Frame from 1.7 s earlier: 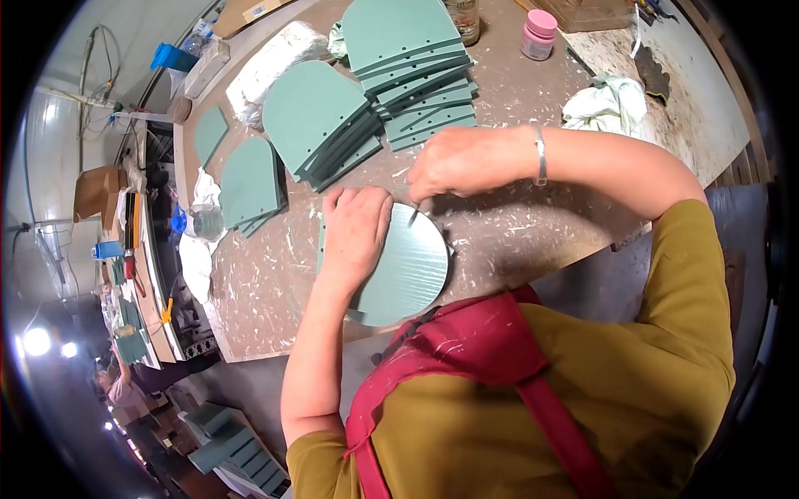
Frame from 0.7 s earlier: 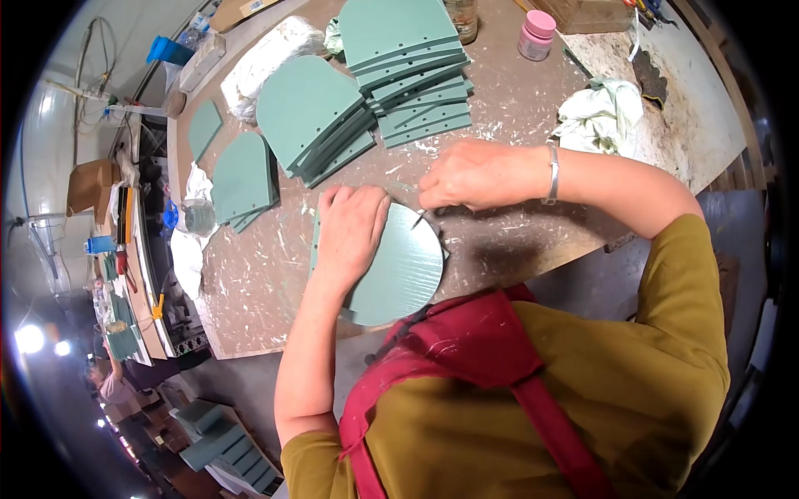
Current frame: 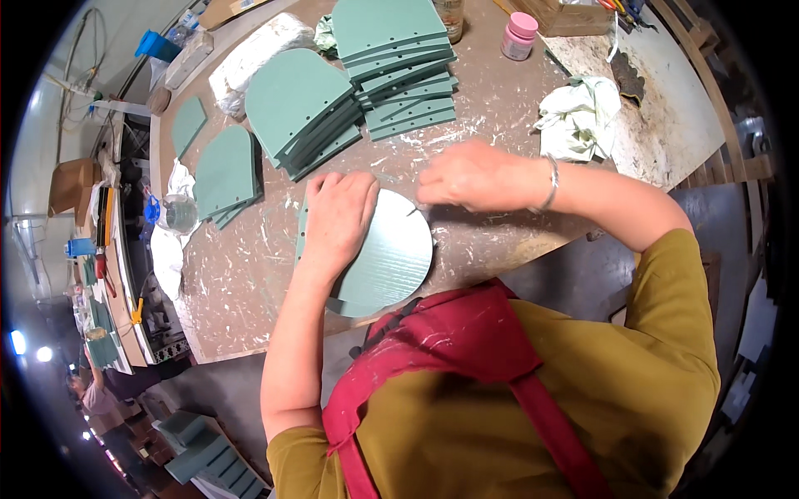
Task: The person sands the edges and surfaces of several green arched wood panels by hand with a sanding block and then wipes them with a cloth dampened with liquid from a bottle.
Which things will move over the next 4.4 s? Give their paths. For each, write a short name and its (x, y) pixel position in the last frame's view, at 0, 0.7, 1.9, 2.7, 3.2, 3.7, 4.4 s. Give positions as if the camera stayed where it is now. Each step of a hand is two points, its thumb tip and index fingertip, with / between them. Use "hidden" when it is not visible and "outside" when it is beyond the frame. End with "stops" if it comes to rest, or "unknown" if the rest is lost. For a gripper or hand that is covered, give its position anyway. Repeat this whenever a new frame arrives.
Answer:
green arched wood panel: (375, 247) (376, 244) (375, 242) (367, 244) (365, 246) (347, 294) (329, 316)
thin metal scraper blade: (416, 208) (423, 208) (443, 270) (466, 257) (453, 257) (417, 280) (389, 306)
left hand: (372, 190)/(371, 189) (375, 186)/(372, 186) (384, 175)/(376, 172) (308, 200)/(299, 174) (343, 201)/(324, 192) (296, 261)/(305, 234) (280, 224)/(286, 223)
right hand: (442, 199)/(437, 197) (454, 208)/(440, 205) (442, 280)/(442, 269) (464, 262)/(460, 256) (446, 258)/(442, 256) (408, 287)/(408, 282) (378, 318)/(380, 303)

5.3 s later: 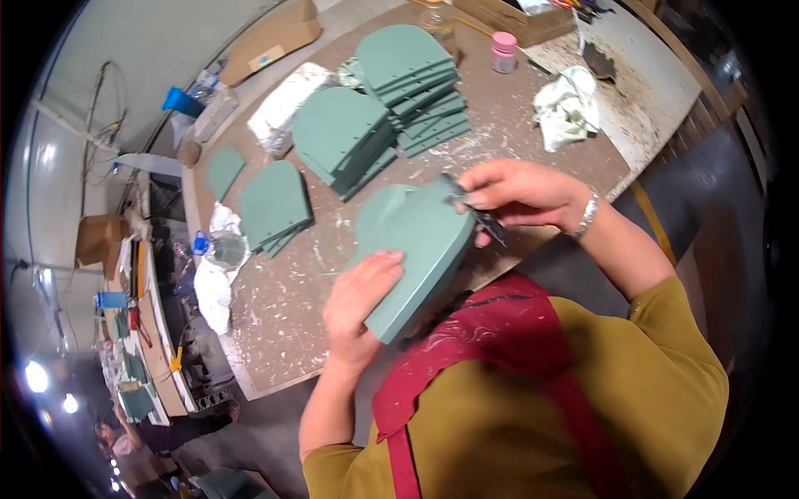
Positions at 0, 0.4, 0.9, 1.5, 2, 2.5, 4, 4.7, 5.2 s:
green arched wood panel: (422, 256) (372, 258) (365, 252) (390, 249) (312, 151) (333, 138) (281, 126) (340, 167) (346, 150)
thin metal scraper blade: (474, 212) (481, 201) (446, 247) (459, 219) (543, 162) (612, 150) hidden hidden (499, 155)
left hand: (400, 290)/(400, 267) (333, 296)/(327, 271) (306, 271)/(314, 249) (313, 252)/(328, 252) (279, 195)/(282, 187) (310, 175)/(313, 186) (281, 140)/(265, 118) (274, 182)/(273, 164) (287, 176)/(282, 155)
right hand: (470, 198)/(453, 207) (482, 187)/(467, 197) (446, 250)/(441, 253) (457, 214)/(452, 221) (539, 160)/(539, 160) (615, 140)/(613, 134) (480, 155)/(481, 151) (389, 107)/(379, 72) (343, 144)/(321, 95)

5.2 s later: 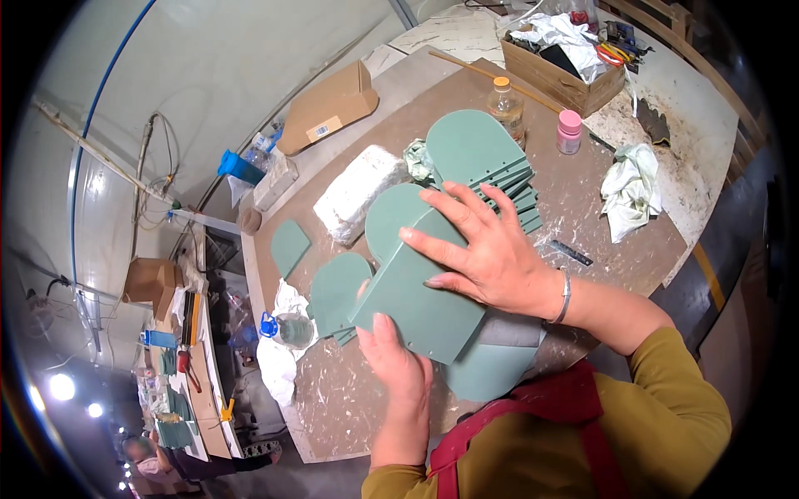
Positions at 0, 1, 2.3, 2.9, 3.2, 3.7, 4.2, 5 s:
green arched wood panel: (431, 277) (422, 290) (413, 223) stops
green arched wood panel: (489, 359) (489, 359) (489, 359) (496, 338) (494, 340) (497, 339) (490, 340) (487, 336)
gray sanding block: (512, 327) (512, 327) (503, 322) (556, 311) (581, 296) (521, 378) (525, 309) (450, 342)
left hand: (376, 312)/(366, 281) (477, 348)/(496, 334) (374, 247)/(346, 234) (501, 375)/(499, 338) (488, 363)/(500, 339) (490, 358)/(497, 330) (526, 372)/(528, 342) (516, 374)/(523, 345)
right hand: (432, 282)/(409, 233) (468, 258)/(450, 231) (515, 343)/(508, 300) (565, 338)/(558, 300) (577, 330)/(578, 293) (533, 402)/(516, 377) (531, 329)/(529, 294) (467, 369)/(447, 349)

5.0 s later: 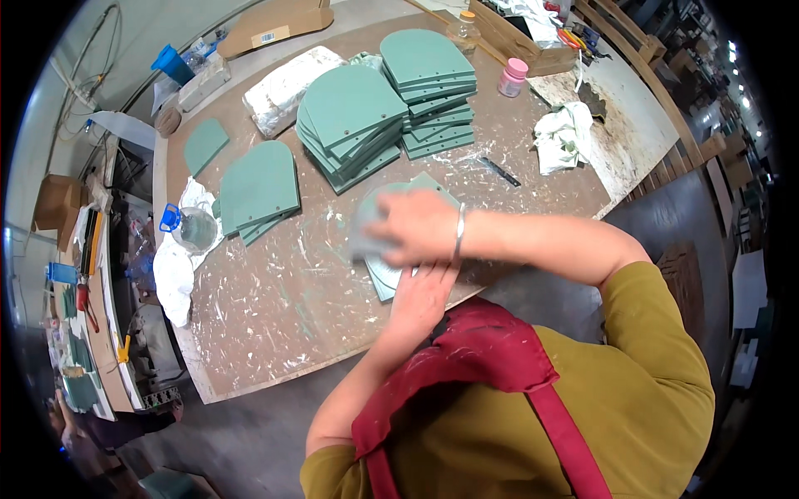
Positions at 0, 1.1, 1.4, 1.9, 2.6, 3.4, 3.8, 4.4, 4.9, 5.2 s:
green arched wood panel: (412, 235) (430, 232) (425, 239) (434, 221) (418, 203) (408, 225) (408, 231) (411, 234) (401, 235) (397, 234)
gray sanding block: (375, 232) (457, 283) (404, 294) (424, 288) (503, 214) (422, 189) (372, 200) (456, 189) (452, 219) (488, 192)
left hand: (443, 280)/(452, 247) (430, 204)/(429, 175) (433, 198)/(425, 180) (425, 177)/(411, 174) (406, 233)/(398, 221) (417, 283)/(428, 259) (422, 297)/(439, 269) (371, 278)/(363, 271) (353, 266)/(363, 281) (367, 277)/(363, 277)
right hand: (392, 264)/(370, 240) (470, 307)/(449, 279) (428, 319)/(404, 289) (445, 317)/(418, 285) (509, 222)/(505, 203) (427, 217)/(424, 182) (388, 241)/(365, 217) (461, 197)/(455, 172) (459, 231)/(455, 200) (487, 203)/(479, 183)

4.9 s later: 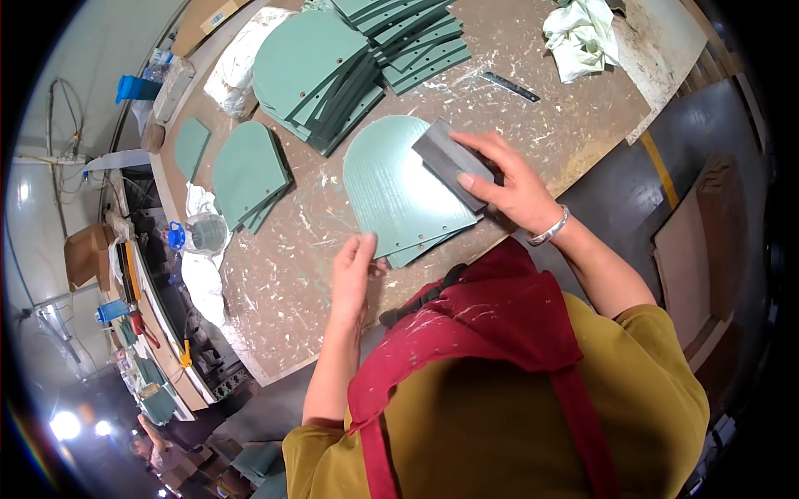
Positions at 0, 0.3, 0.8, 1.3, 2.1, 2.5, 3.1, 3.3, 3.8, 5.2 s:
green arched wood panel: (406, 187) (399, 188) (418, 191) (272, 76) (287, 55) stops
green arched wood panel: outside outside outside outside outside outside outside outside outside (418, 12)
gray sanding block: (453, 166) (493, 123) (425, 82) (510, 126) (491, 159) stops
left hand: (359, 233)/(376, 245) (376, 243)/(374, 241) (375, 249)/(366, 238) (242, 148)/(251, 148) (257, 79)/(261, 82) (425, 7)/outside outside outside outside outside
right hand: (466, 177)/(456, 138) (495, 137)/(483, 109) (432, 116)/(423, 80) (519, 134)/(514, 108) (524, 107)/(525, 88) (499, 58)/(493, 46) outside outside outside (514, 1)/(491, 40)

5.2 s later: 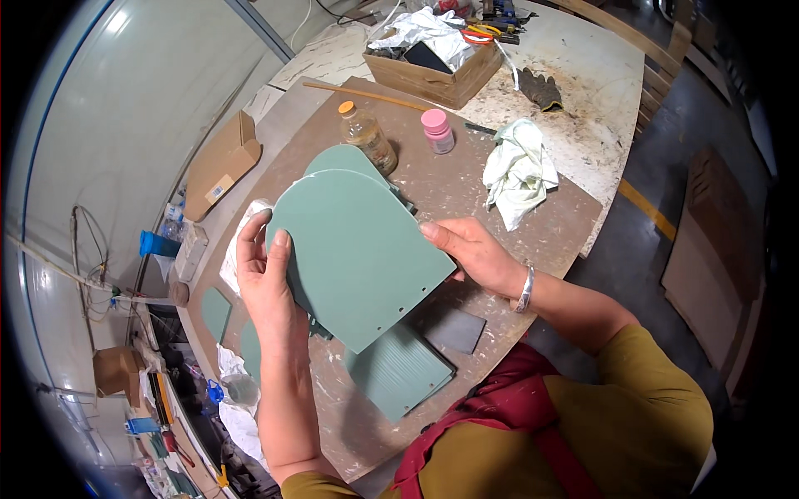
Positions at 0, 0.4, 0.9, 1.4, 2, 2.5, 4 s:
green arched wood panel: (357, 256) (375, 271) (398, 319) (391, 359) stops
thin metal scraper blade: hidden hidden hidden (459, 250) (468, 237) (483, 336) (409, 319)
gray sanding block: (454, 329) (454, 329) (454, 329) (454, 329) (454, 329) (440, 305) (426, 280)
left hand: (280, 232)/(265, 212) (304, 248)/(287, 226) (331, 300)/(324, 282) (353, 345)/(340, 328) (447, 377)/(441, 351) (444, 380)/(419, 347) (450, 385)/(415, 359)
right hand: (425, 225)/(417, 260) (430, 232)/(417, 257) (428, 275)/(419, 279) (467, 251)/(471, 241) (472, 237)/(475, 229) (482, 330)/(476, 325) (423, 306)/(417, 307)

